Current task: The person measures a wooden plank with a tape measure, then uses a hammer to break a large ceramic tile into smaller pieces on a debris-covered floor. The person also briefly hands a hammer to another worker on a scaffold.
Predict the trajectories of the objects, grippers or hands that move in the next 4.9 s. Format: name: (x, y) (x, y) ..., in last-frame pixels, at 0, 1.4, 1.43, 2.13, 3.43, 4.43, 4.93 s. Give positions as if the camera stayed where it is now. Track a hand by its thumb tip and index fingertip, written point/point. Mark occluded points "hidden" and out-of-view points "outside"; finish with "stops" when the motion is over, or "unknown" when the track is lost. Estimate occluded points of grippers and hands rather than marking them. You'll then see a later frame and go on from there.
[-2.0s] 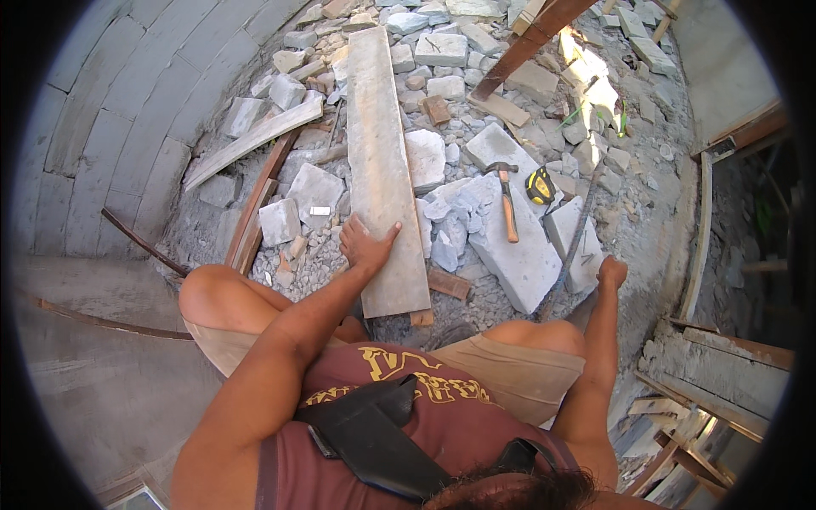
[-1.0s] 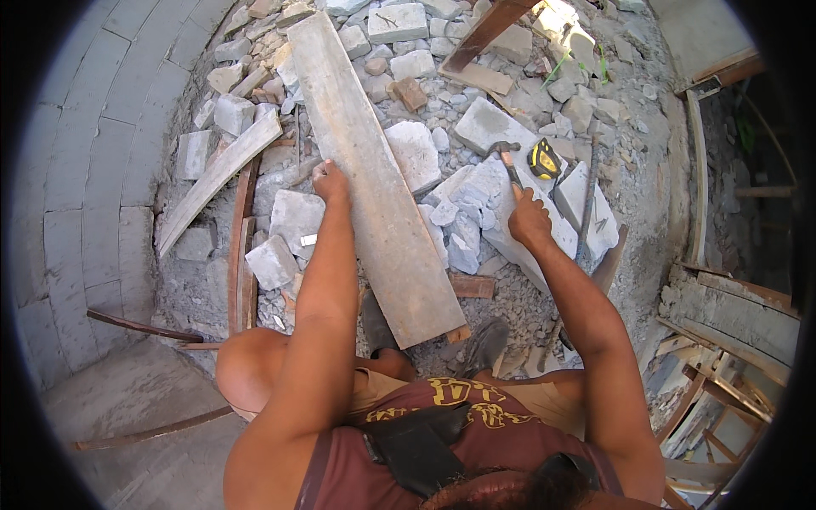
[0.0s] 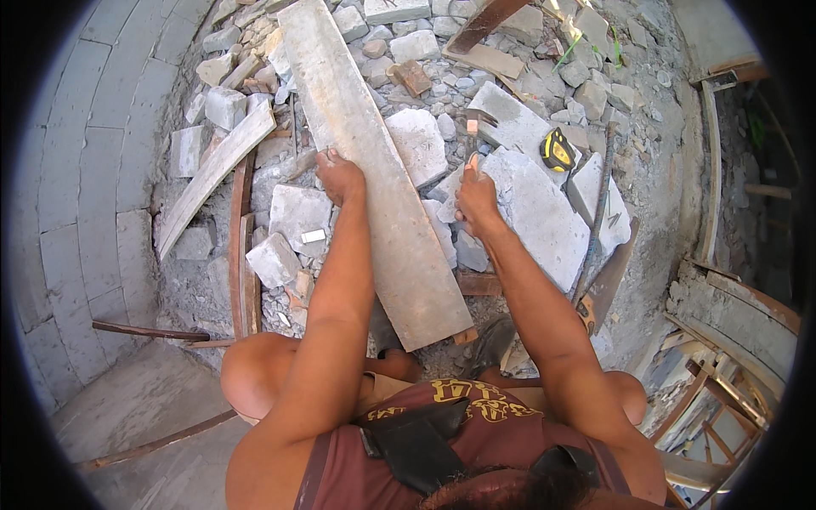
claw hammer with wooden handle: (472, 156) (463, 166) (461, 167) (412, 153) (409, 167) (464, 127) (418, 154)
small metal nail: (329, 154) (374, 147) (375, 148) (376, 149) hidden hidden hidden
left hand: (332, 152)/(326, 154) (382, 144)/(379, 141) (382, 145)/(379, 141) (387, 145)/(384, 141) (425, 183)/(371, 167) unknown
right hand: (454, 168)/(450, 187) (474, 208)/(479, 209) (471, 210)/(477, 210) (424, 188)/(443, 190) (424, 185)/(438, 189) (443, 178)/(450, 178) (441, 193)/(455, 198)

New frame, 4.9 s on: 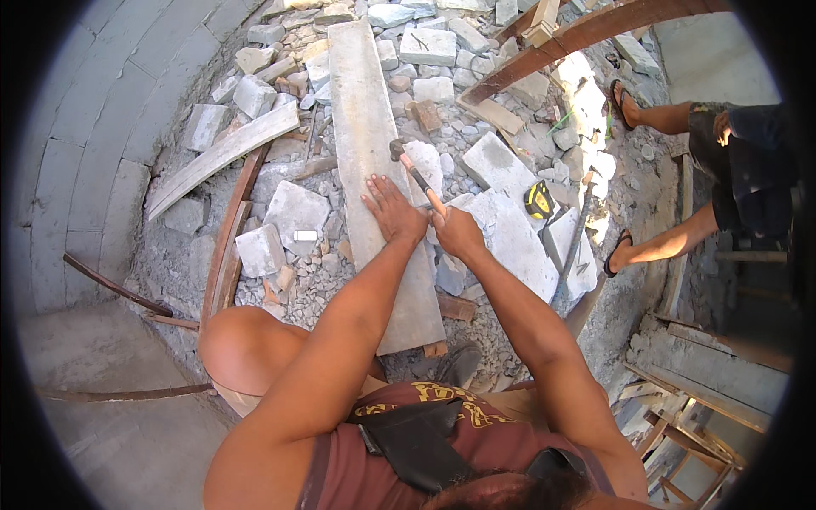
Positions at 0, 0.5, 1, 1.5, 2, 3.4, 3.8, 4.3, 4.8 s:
claw hammer with wooden handle: (420, 181) (508, 210) (517, 228) (517, 228) (517, 225) (474, 193) (422, 133) (435, 106) (462, 100)
small metal nail: hidden hidden hidden hidden (493, 265) (380, 127) (382, 130) (382, 132) hidden
left hand: (420, 208)/(381, 177) (412, 209)/(390, 172) (424, 258)/(405, 216) (450, 308)/(450, 269) (507, 271)/(505, 261) (388, 126)/(387, 123) (390, 128)/(389, 126) (391, 130)/(389, 127) (416, 170)/(368, 143)
right hand: (434, 217)/(444, 225) (513, 239)/(522, 236) (570, 271)/(572, 271) (575, 266)/(577, 269) (545, 262)/(547, 265) (478, 226)/(477, 219) (427, 162)/(436, 172) (427, 143)/(436, 154) (429, 134)/(435, 139)

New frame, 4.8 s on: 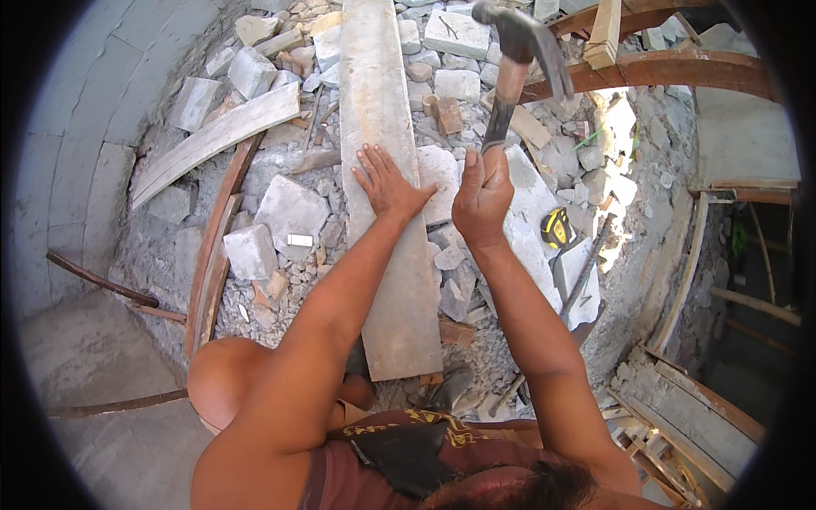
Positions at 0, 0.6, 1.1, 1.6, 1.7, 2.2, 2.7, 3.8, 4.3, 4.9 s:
long wide wooden plank with batten: (386, 176) (386, 176) (386, 176) (386, 176) (386, 176) (386, 176) (384, 183) (561, 165) (691, 329) (506, 291)
claw hammer with wooden handle: (500, 117) (450, 147) (475, 109) (429, 151) (431, 131) (442, 152) (533, 322) (533, 337) stops
left hand: (429, 180)/(378, 143) (427, 186)/(378, 146) (426, 184)/(378, 146) (428, 179)/(379, 144) (430, 176)/(379, 142) (428, 184)/(380, 142) (420, 182)/(358, 146) (523, 101)/(455, 55) (503, 218)/(555, 158) (660, 280)/(508, 79)
right hand: (459, 160)/(463, 162) (447, 169)/(455, 187) (461, 161)/(460, 175) (435, 177)/(445, 194) (435, 175)/(442, 193) (453, 186)/(468, 204) (537, 359)/(548, 355) (577, 350)/(616, 297) (710, 429)/(737, 417) (600, 429)/(674, 417)

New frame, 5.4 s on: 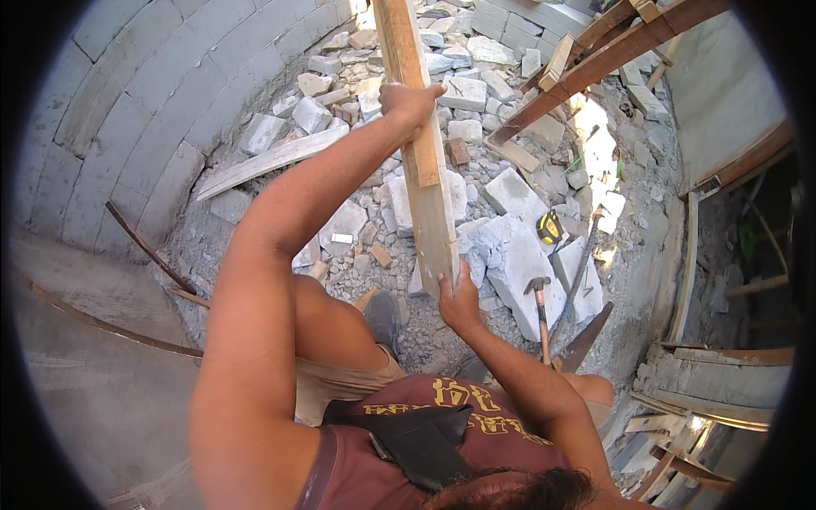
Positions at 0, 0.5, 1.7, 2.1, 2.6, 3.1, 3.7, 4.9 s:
long wide wooden plank with batten: (418, 134) (407, 185) (405, 191) stops
short pinkish-grey wood block: hidden hidden (254, 351) (254, 351) (255, 330) (342, 231) (456, 255) (458, 254)
short reddish-brown wood block: hidden hidden (281, 357) (277, 338) (278, 361) hidden hidden hidden
left hand: (439, 89)/(407, 99) (426, 164)/(404, 160) (293, 387)/(286, 388) (275, 336)/(265, 337) (263, 333)/(243, 323) (317, 204)/(304, 202) (448, 230)/(432, 232) (435, 246)/(431, 222)
right hand: (442, 275)/(455, 256) (453, 280)/(463, 272) (568, 255)/(568, 260) (550, 247)/(551, 254) (556, 261)/(556, 269) (460, 255)/(467, 248) (475, 304)/(479, 296) (461, 304)/(484, 289)

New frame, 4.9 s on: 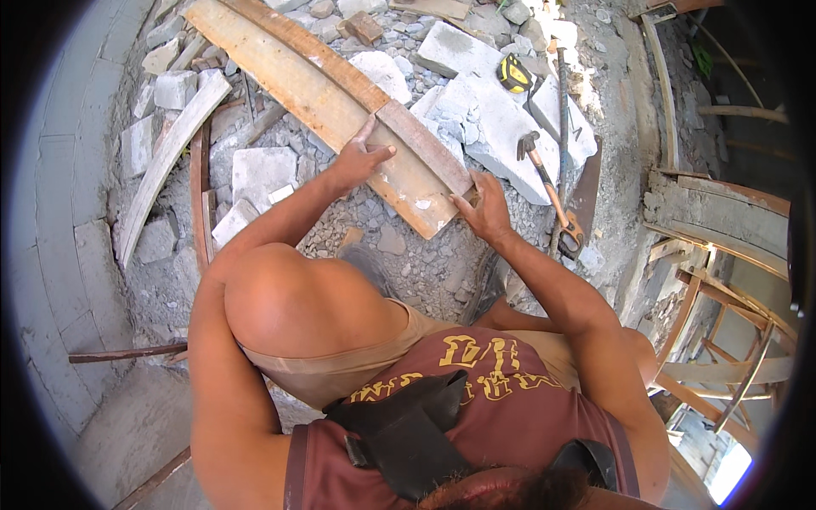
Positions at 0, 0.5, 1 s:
left hand: (393, 149)/(372, 121) (394, 151)/(369, 123) (380, 144)/(394, 100)
right hand: (453, 199)/(471, 172) (449, 204)/(466, 173) (489, 153)/(501, 145)

